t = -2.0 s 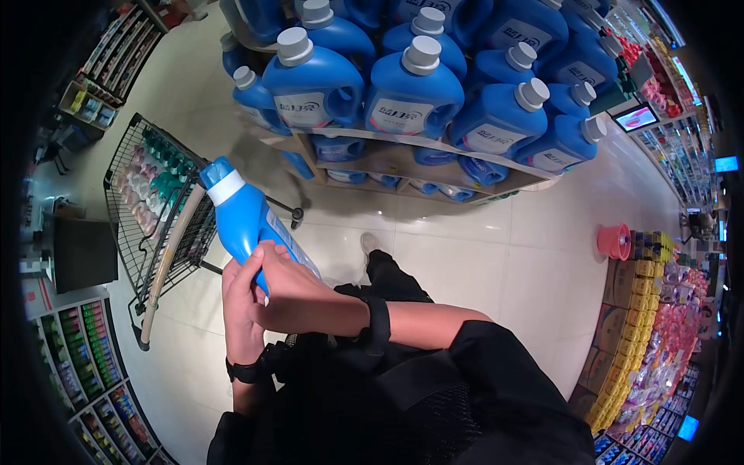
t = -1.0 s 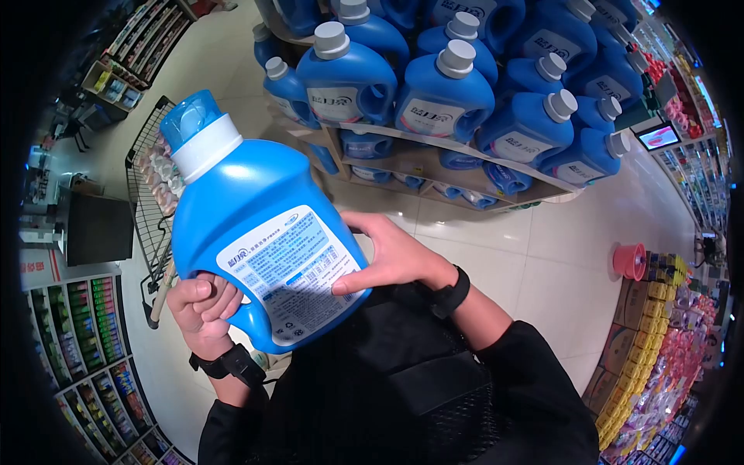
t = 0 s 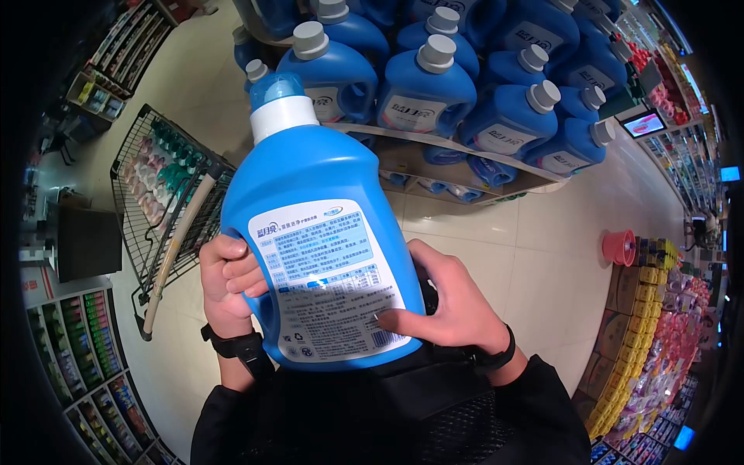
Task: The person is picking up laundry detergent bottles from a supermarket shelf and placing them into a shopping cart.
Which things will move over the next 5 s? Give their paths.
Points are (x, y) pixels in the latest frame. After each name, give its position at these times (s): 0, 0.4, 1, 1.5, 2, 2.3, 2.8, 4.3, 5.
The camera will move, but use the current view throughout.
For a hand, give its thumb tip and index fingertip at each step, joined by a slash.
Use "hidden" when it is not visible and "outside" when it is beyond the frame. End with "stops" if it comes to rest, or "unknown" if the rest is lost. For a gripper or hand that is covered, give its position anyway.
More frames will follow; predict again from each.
blue detergent bottle with clear blue cap: (319, 232) (316, 238) (313, 238) (311, 233) (314, 229) (318, 196) (308, 213) (400, 153) hidden
left hand: (236, 241)/(248, 245) (238, 243)/(249, 247) (243, 238)/(247, 248) (248, 237)/(223, 263) (253, 239)/(230, 261) (328, 240)/(320, 245) (321, 244)/(310, 229) (157, 242)/(159, 249) (159, 244)/(157, 244)
right hand: (380, 320)/(393, 269) (382, 320)/(395, 272) (418, 282)/(393, 266) (411, 265)/(382, 250) (396, 267)/(381, 246) (356, 244)/(363, 219) (287, 221)/(289, 226) (403, 155)/(408, 148) (420, 160)/(424, 157)

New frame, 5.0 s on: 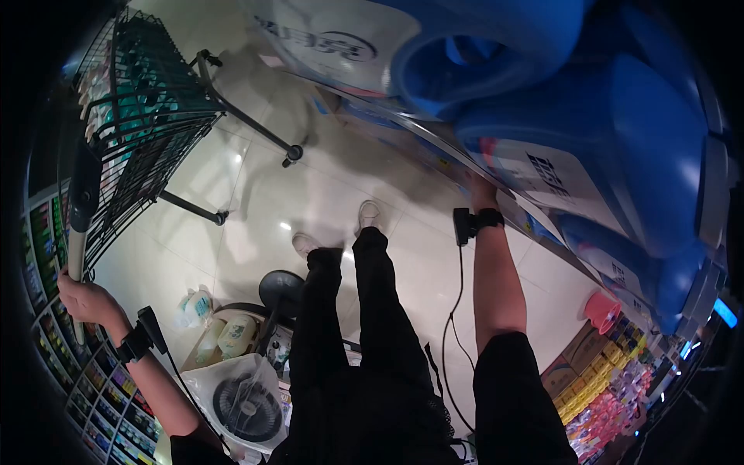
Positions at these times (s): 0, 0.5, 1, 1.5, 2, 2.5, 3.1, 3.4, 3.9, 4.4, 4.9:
blue detergent bottle with dark blue front label: hidden hidden hidden (507, 231) (459, 375) hidden hidden hidden hidden hidden hidden
left hand: (63, 268)/(66, 255) (306, 267)/(308, 242) (436, 248)/(443, 237) (452, 233)/(457, 218) (427, 357)/(466, 314) unknown
right hand: (473, 167)/(478, 163) (506, 220)/(504, 216) (542, 197)/(547, 189) (505, 244)/(506, 242) (473, 402)/(476, 403) unknown

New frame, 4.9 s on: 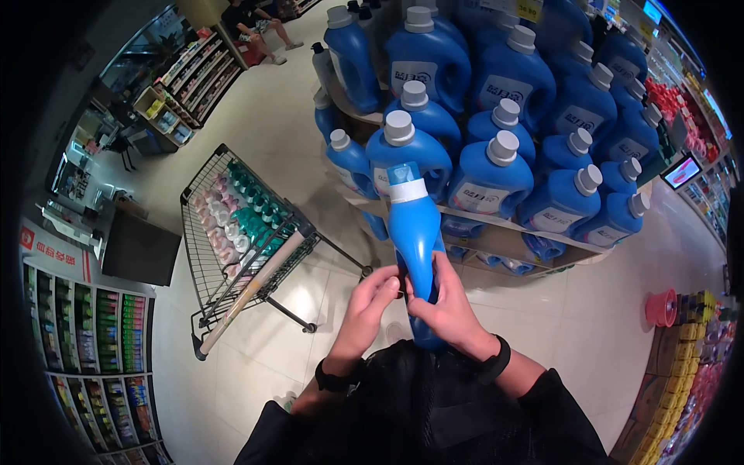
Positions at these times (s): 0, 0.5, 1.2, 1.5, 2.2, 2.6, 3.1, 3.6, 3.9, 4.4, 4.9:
blue detergent bottle with dark blue front label: (417, 250) (385, 258) (366, 268) (375, 285) (385, 290) (385, 289) (387, 292) (395, 292) (397, 285) (410, 275) (429, 281)
left hand: (396, 277)/(398, 264) (399, 272)/(396, 264) (310, 284)/(307, 278) (322, 280)/(304, 289) (332, 283)/(312, 289) (334, 282)/(316, 288) (340, 283)/(323, 291) unknown
right hand: (406, 294)/(412, 263) (419, 331)/(401, 316) (418, 334)/(404, 289) (423, 351)/(419, 312) unknown

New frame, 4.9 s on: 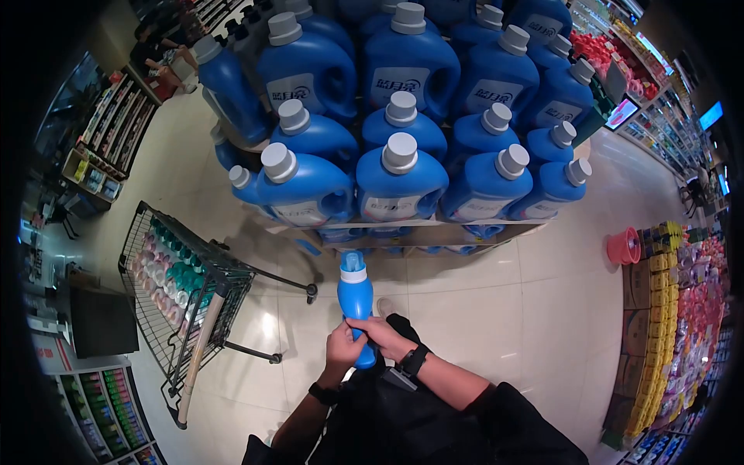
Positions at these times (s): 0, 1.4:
left hand: (367, 331)/(360, 320) (186, 320)/(183, 331)
right hand: (348, 317)/(346, 323) (440, 233)/(444, 226)

